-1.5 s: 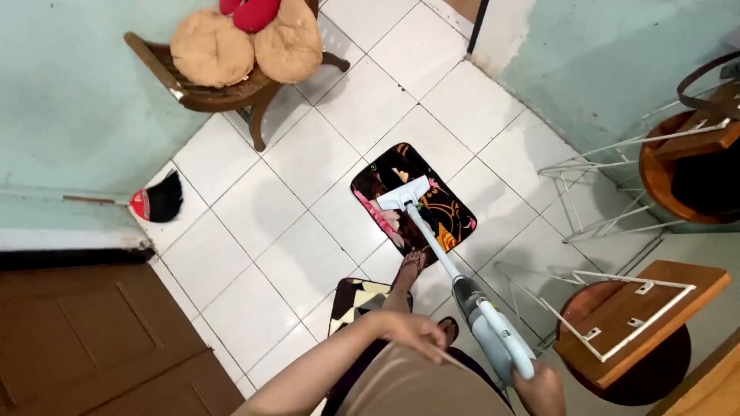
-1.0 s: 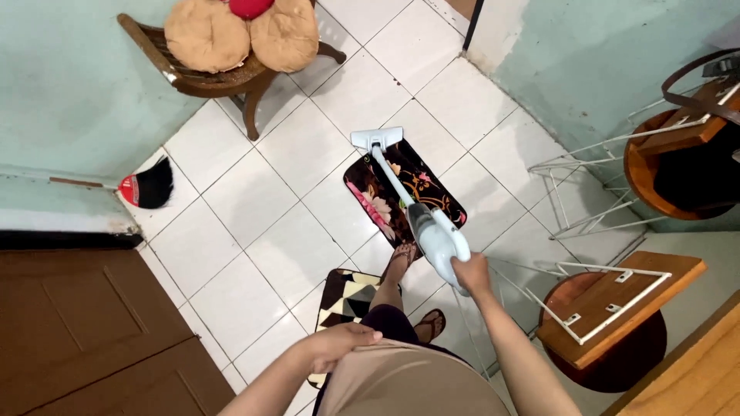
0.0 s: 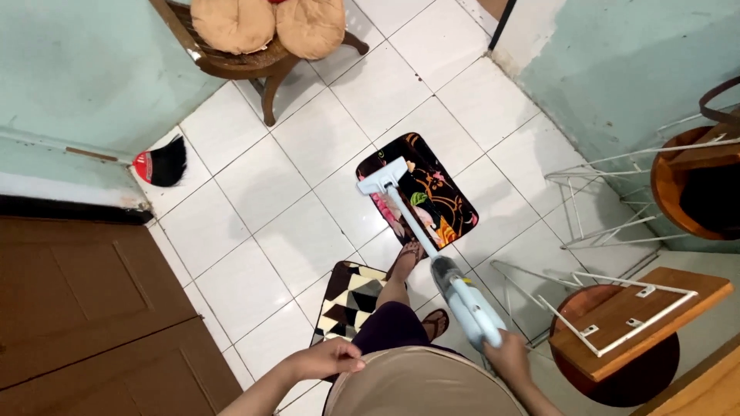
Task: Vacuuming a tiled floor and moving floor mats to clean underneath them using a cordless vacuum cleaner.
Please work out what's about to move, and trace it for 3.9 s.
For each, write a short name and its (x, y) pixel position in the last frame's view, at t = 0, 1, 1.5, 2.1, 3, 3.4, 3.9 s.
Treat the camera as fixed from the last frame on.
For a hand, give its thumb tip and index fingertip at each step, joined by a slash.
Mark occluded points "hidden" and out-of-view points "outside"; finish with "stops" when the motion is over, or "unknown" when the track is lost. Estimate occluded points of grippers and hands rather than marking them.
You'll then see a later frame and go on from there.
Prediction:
light blue stick vacuum cleaner: (447, 275) (455, 274) (459, 274) (469, 269) (472, 270) (465, 243) (478, 326)
left hand: (367, 365)/(343, 369) (426, 348)/(399, 335) (435, 343)/(411, 342) (466, 353)/(459, 349) (370, 294)/(350, 302) (371, 293)/(357, 304) (343, 331)/(330, 341)

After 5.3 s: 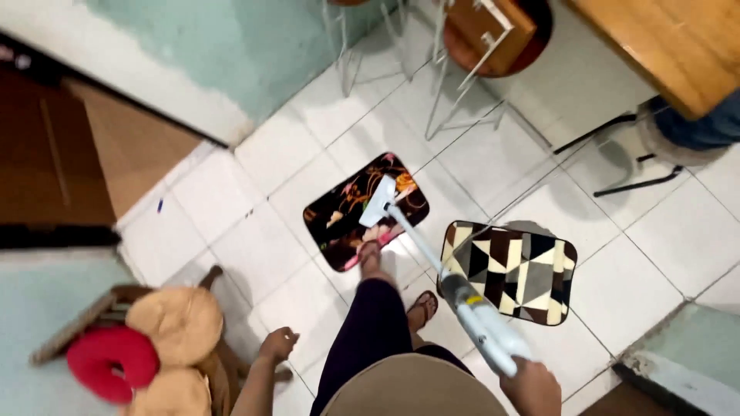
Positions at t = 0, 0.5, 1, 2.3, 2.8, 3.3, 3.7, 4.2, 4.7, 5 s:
light blue stick vacuum cleaner: (458, 290) (445, 286) (434, 282) hidden hidden (441, 336) (398, 266) (465, 347) (445, 347) (424, 308)
black floral floor mat: (365, 211) (365, 211) (365, 211) (361, 197) (287, 210) (262, 269) (281, 337) (315, 407) outside outside
left hand: (300, 331)/(295, 333) (287, 269)/(282, 278) (273, 286)/(266, 296) (336, 254)/(329, 262) (273, 247)/(275, 245) (257, 282)/(259, 286) (265, 360)/(264, 367) outside outside outside

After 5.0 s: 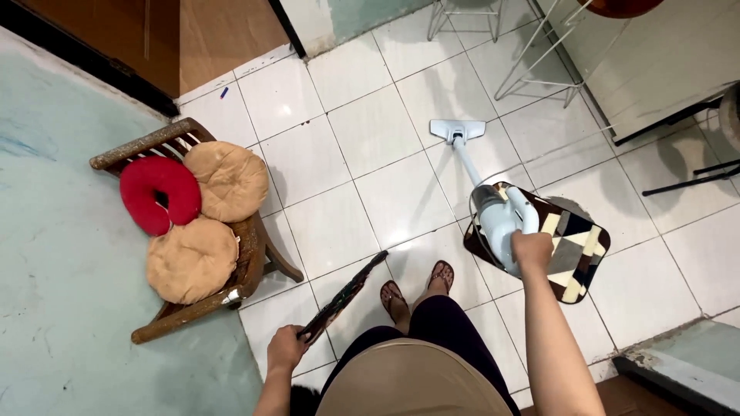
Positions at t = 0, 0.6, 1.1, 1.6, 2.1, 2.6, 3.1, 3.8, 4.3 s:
light blue stick vacuum cleaner: (488, 202) (488, 284) (500, 202) (569, 200) (539, 124) (449, 32) (433, 0) outside outside
black floral floor mat: (340, 303) (325, 325) (340, 313) (354, 298) (396, 290) (411, 203) (394, 151) (473, 111) (482, 84)
left hand: (307, 336)/(307, 335) (301, 353)/(302, 360) (313, 337)/(315, 340) (350, 330)/(348, 332) (382, 319)/(381, 324) (399, 228)/(399, 233) (417, 185)/(414, 191) (483, 75)/(492, 88) (492, 59)/(492, 70)
right hand: (518, 235)/(524, 244) (524, 312)/(523, 332) (530, 199)/(531, 221) (628, 224)/(642, 240) (587, 137)/(600, 147) (480, 26)/(497, 33) outside outside outside

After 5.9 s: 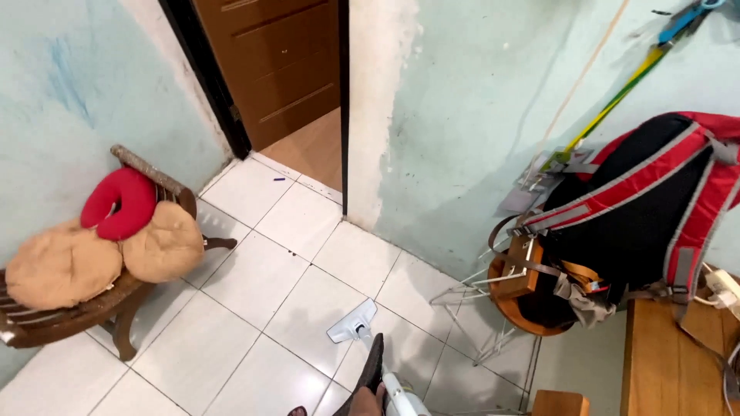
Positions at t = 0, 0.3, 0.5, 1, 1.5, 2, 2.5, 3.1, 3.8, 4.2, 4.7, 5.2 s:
light blue stick vacuum cleaner: hidden (396, 397) (399, 409) (403, 407) (350, 313) (364, 337) (329, 333) (323, 322) (318, 321) (303, 314) (307, 265) (297, 208)
black floral floor mat: hidden (337, 414) outside (380, 357) (434, 338) (321, 348) (273, 369) (294, 383) (287, 381) (272, 372) (247, 302) (173, 333)

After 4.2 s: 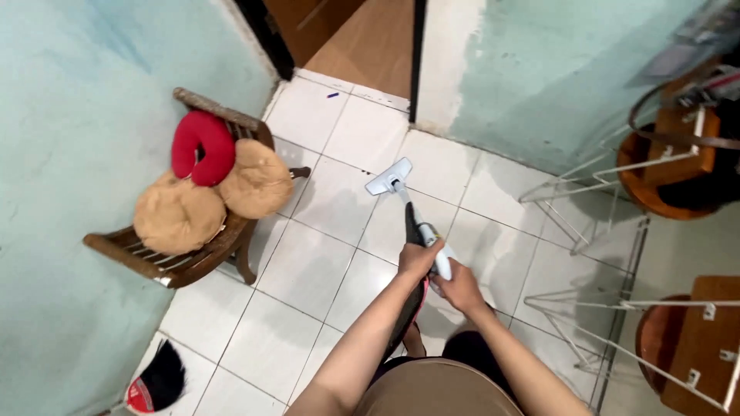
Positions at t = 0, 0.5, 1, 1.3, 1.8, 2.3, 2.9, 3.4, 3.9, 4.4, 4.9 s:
light blue stick vacuum cleaner: (427, 236) (423, 188) (394, 127) (384, 125) (410, 186) (373, 138) (383, 97) (370, 83) (337, 69) (380, 98) (401, 108)
black floral floor mat: (412, 291) (370, 232) (307, 267) (309, 288) (302, 292) (271, 317) (311, 304) (325, 273) (295, 267) (261, 219) (263, 212)
small blue stick: (332, 95) (332, 95) (332, 95) (332, 95) (332, 95) (332, 95) (332, 95) (332, 95) (300, 55) (317, 63) (331, 64)
left hand: (449, 243)/(433, 254) (355, 265)/(352, 283) (315, 286)/(311, 305) (305, 303)/(309, 318) (286, 308)/(287, 325) (270, 334)/(274, 351) (314, 327)/(319, 341) (320, 301)/(329, 314) (294, 289)/(291, 301) (260, 237)/(262, 250) (259, 221)/(255, 233)
right hand: (434, 274)/(438, 268) (445, 193)/(464, 207) (413, 132)/(433, 151) (404, 130)/(421, 147) (438, 197)/(455, 220) (390, 139)/(406, 153) (409, 92)/(423, 101) (390, 80)/(406, 88) (354, 71)/(370, 80) (410, 106)/(428, 120) (432, 117)/(453, 128)

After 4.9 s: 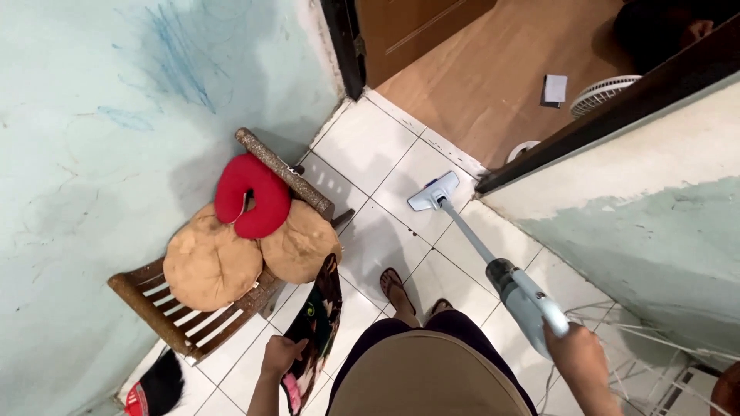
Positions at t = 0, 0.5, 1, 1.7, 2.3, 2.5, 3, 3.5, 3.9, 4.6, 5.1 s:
light blue stick vacuum cleaner: (503, 276) (547, 328) (627, 404) outside (605, 389) (569, 352) (461, 270) (449, 286) (448, 321) (419, 270) (445, 303)
black floral floor mat: (312, 329) (343, 323) (387, 373) (416, 346) (397, 347) (373, 359) (326, 393) (292, 371) (290, 362) (296, 378) (324, 355)
small blue stick: (431, 181) (461, 217) (528, 284) (494, 234) (494, 234) (494, 234) (436, 185) (430, 155) stops
left hand: (306, 341)/(300, 360) (335, 355)/(330, 373) (374, 389)/(364, 403) (407, 354)/(396, 371) (382, 375)/(371, 389) (355, 389)/(349, 406) outside (278, 397)/outside (277, 391)/(273, 408) (287, 400)/outside (325, 376)/(315, 400)
right hand: (544, 323)/(562, 339) (609, 404)/outside outside outside outside outside (490, 293)/(501, 302) (470, 322)/(482, 332) (468, 362)/(479, 386) (448, 314)/(457, 315) (476, 368)/(488, 372)

